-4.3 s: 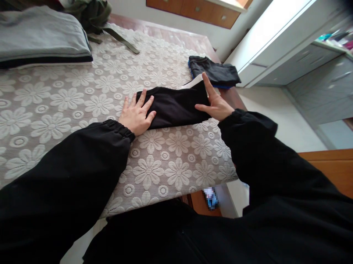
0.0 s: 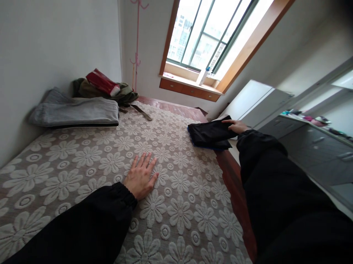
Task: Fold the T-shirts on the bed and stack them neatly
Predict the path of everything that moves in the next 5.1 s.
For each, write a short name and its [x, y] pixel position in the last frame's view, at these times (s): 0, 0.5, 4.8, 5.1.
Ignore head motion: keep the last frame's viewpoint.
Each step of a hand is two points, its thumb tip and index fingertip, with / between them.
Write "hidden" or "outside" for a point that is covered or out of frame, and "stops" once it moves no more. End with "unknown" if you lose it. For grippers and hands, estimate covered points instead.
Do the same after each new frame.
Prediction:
black folded T-shirt: [212, 131] [209, 135] [228, 137] [228, 137]
light grey T-shirt: [77, 111] [77, 111] [133, 144] [141, 125]
left hand: [156, 173]/[156, 160] [156, 173]/[157, 160] [60, 120]/[61, 125] [75, 109]/[68, 107]
right hand: [229, 129]/[221, 125] [224, 140]/[221, 131] [176, 139]/[178, 136] [190, 128]/[188, 118]

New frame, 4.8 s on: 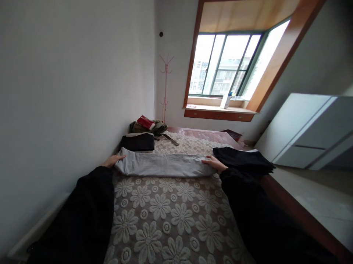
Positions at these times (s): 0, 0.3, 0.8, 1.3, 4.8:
light grey T-shirt: [165, 164] [171, 150] [174, 160] [177, 158] [168, 203]
left hand: [128, 147]/[127, 149] [135, 140]/[131, 140] [144, 145]/[141, 142] [138, 146]/[137, 144] unknown
right hand: [201, 160]/[203, 158] [214, 151]/[211, 142] [212, 154]/[208, 151] [219, 155]/[219, 155] outside

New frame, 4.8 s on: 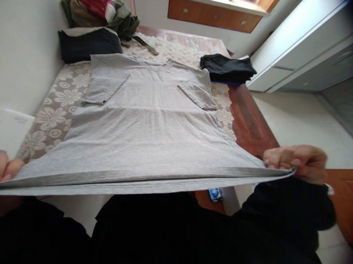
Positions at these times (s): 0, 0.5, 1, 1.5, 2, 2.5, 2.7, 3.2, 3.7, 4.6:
light grey T-shirt: [150, 121] [155, 125] [157, 128] [157, 122] stops
right hand: [294, 168]/[290, 165] [272, 179]/[269, 176] [236, 167]/[225, 166] [205, 106]/[205, 109] [188, 84]/[189, 78] [185, 88]/[189, 80] [185, 89]/[190, 80] [186, 89]/[190, 80] [190, 84]/[188, 80] [198, 74]/[195, 80]

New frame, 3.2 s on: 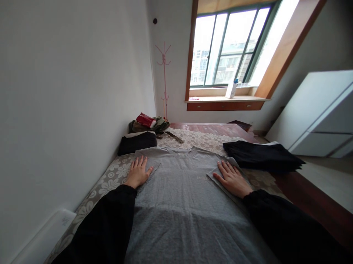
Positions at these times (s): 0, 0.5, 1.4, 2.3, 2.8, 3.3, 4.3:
light grey T-shirt: [185, 207] [185, 207] [185, 207] [174, 179] [171, 182] [172, 183] [173, 186]
left hand: [151, 167]/[146, 158] [148, 165]/[147, 158] [154, 183]/[139, 189] [225, 190]/[221, 175] [222, 188]/[219, 174] [222, 188]/[217, 173] [224, 191]/[217, 173]
right hand: [215, 175]/[217, 164] [220, 171]/[215, 164] [229, 173]/[225, 172] [256, 229]/[254, 223] [255, 229]/[247, 219] [254, 224]/[246, 216] [247, 212]/[234, 192]

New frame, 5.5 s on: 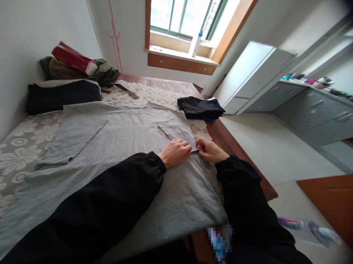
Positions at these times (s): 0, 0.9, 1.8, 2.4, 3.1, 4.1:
light grey T-shirt: [124, 150] [122, 151] [116, 168] [116, 168] [116, 168] [126, 164]
left hand: [191, 152]/[188, 153] [190, 157]/[193, 153] [193, 167]/[188, 162] [182, 216]/[188, 190] [90, 121]/[82, 113] [75, 110]/[68, 107]
right hand: [201, 153]/[196, 149] [192, 138]/[185, 135] [169, 129]/[170, 120] [166, 124]/[167, 117] [168, 120]/[171, 116] [184, 114]/[185, 110]

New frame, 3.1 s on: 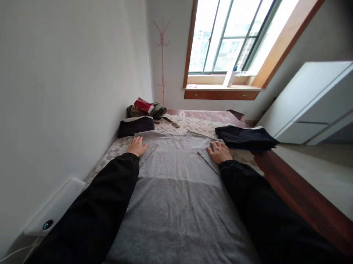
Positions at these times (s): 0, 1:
light grey T-shirt: [175, 185] [181, 180]
left hand: [148, 144]/[143, 138] [139, 136]/[136, 134]
right hand: [207, 147]/[209, 143] [223, 142]/[225, 139]

